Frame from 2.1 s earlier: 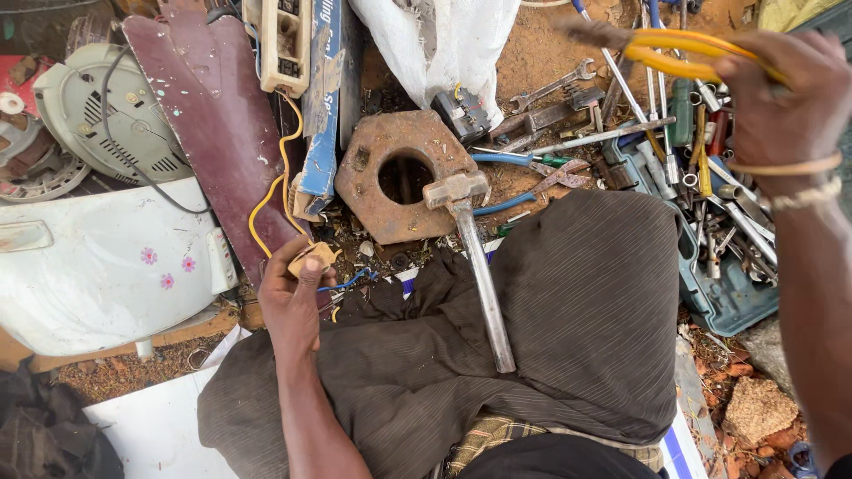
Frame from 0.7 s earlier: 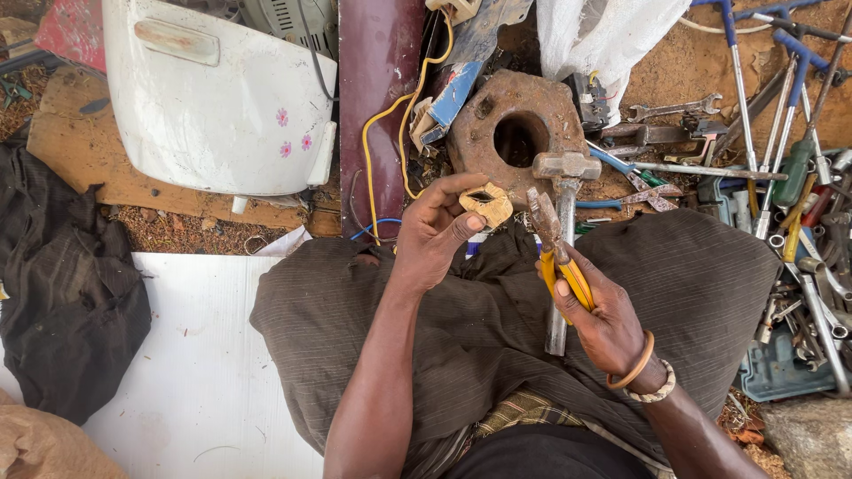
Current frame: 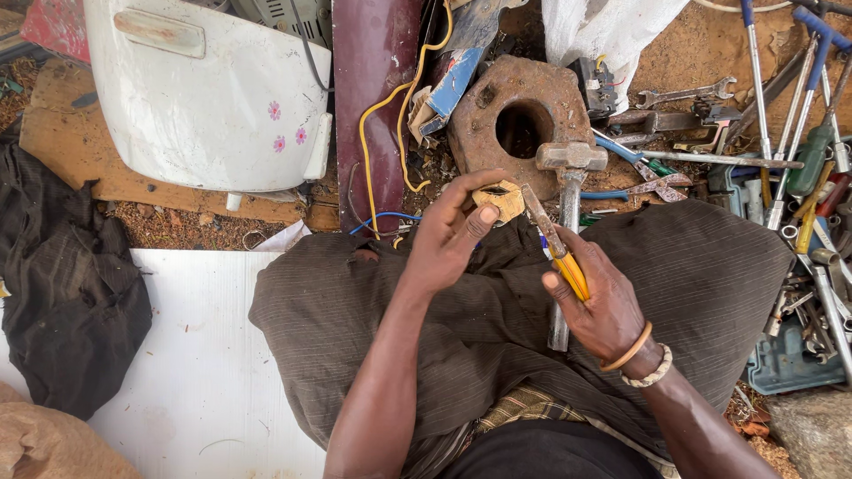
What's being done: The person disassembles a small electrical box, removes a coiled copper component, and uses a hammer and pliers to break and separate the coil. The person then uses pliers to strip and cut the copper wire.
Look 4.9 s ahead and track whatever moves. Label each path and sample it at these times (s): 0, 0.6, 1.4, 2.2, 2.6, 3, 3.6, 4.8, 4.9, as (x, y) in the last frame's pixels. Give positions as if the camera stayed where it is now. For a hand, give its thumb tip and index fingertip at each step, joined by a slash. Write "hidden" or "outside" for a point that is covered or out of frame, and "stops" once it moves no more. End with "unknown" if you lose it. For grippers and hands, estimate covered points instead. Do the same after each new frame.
small tan wrapped copper coil: (499, 201) (477, 218) (470, 224) (333, 360) (510, 247) (513, 237) (494, 160) (511, 168) (509, 168)
yellow-handled pliers: (558, 249) (527, 274) (528, 293) (521, 309) (580, 332) (755, 237) (782, 200) stops
metal-handled hammer: (570, 213) (570, 213) (570, 213) (570, 213) (570, 213) (570, 213) (570, 213) (760, 169) (621, 186)
left hand: (495, 212)/(500, 177) (496, 206)/(484, 188) (489, 227)/(490, 214) (339, 384)/(335, 349) (500, 246)/(500, 216) (523, 252)/(502, 211) (500, 173)/(485, 145) (504, 188)/(494, 158) (503, 187)/(495, 156)
right hand: (544, 275)/(559, 232) (523, 300)/(508, 287) (537, 311)/(499, 289) (535, 323)/(493, 292) (587, 350)/(546, 310) (757, 246)/(732, 221) (657, 213)/(663, 191) (677, 236)/(691, 196) (584, 237)/(598, 208)

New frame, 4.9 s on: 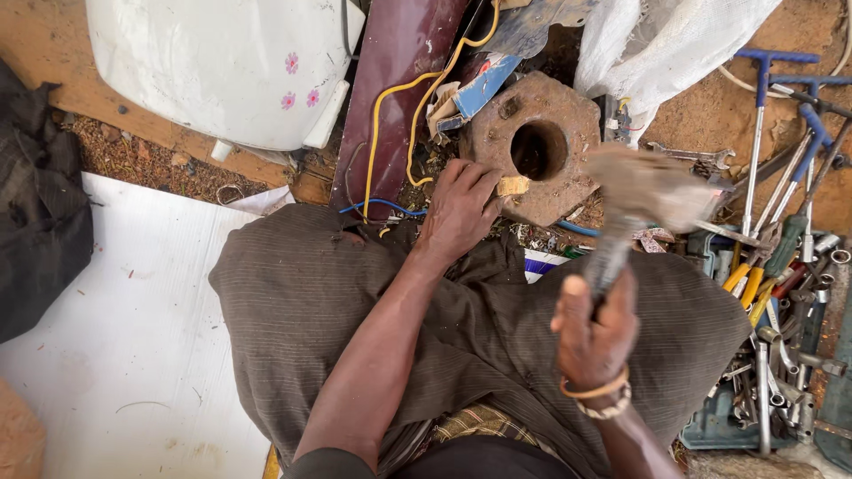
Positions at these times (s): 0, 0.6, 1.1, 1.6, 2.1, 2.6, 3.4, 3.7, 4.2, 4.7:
small tan wrapped copper coil: (511, 186) (514, 187) (516, 187) (522, 188) (515, 213) (512, 184) stops
metal-handled hammer: (622, 233) (747, 256) (844, 351) (812, 271) (612, 267) (670, 240) (634, 247) (753, 266) (683, 233) (626, 237)
left hand: (501, 203)/(501, 171) (503, 206)/(502, 173) (508, 211)/(499, 179) (508, 221)/(501, 177) (508, 226)/(518, 187) (510, 208)/(507, 166) (517, 210)/(505, 164) (513, 212)/(515, 170) (512, 210)/(497, 141) (518, 208)/(508, 165)
right hand: (575, 274)/(592, 248) (622, 281)/(647, 254) (771, 336)/(823, 282) (723, 325)/(734, 286) (599, 303)/(600, 267) (612, 283)/(636, 247) (608, 278)/(608, 259) (688, 320)/(691, 294) (633, 284)/(644, 250) (602, 273)/(610, 242)

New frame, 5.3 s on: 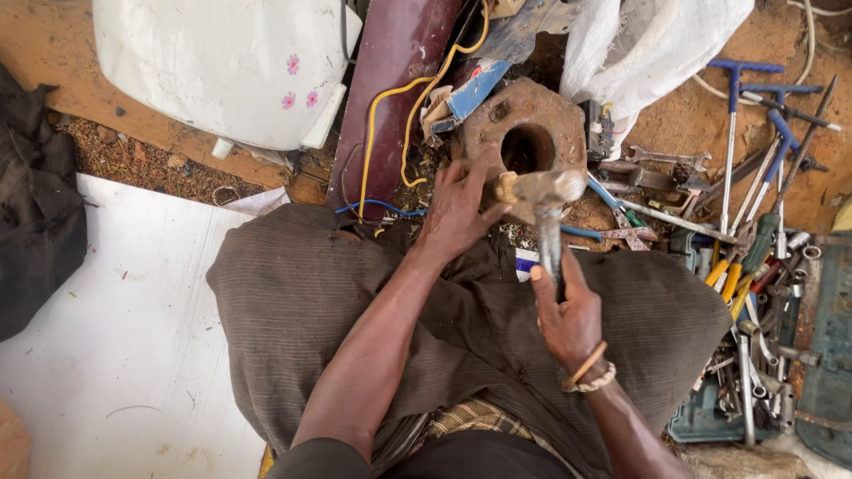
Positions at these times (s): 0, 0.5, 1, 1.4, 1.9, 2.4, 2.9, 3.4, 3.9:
metal-handled hammer: (549, 239) (549, 239) (751, 238) (547, 242) (547, 238) (544, 237) (735, 228) (615, 245) (585, 239)
left hand: (507, 209)/(492, 140) (506, 211)/(488, 145) (509, 212)/(506, 173) (510, 210)/(499, 171) (505, 217)/(492, 171) (504, 214)/(489, 169) (505, 214)/(490, 170) (512, 205)/(511, 166) (513, 215)/(508, 148)
right hand: (539, 272)/(557, 240) (548, 258)/(563, 244) (705, 285)/(705, 262) (550, 268)/(555, 239) (553, 260)/(569, 238) (557, 257)/(563, 246) (635, 270)/(655, 243) (601, 286)/(595, 265) (569, 273)/(568, 262)

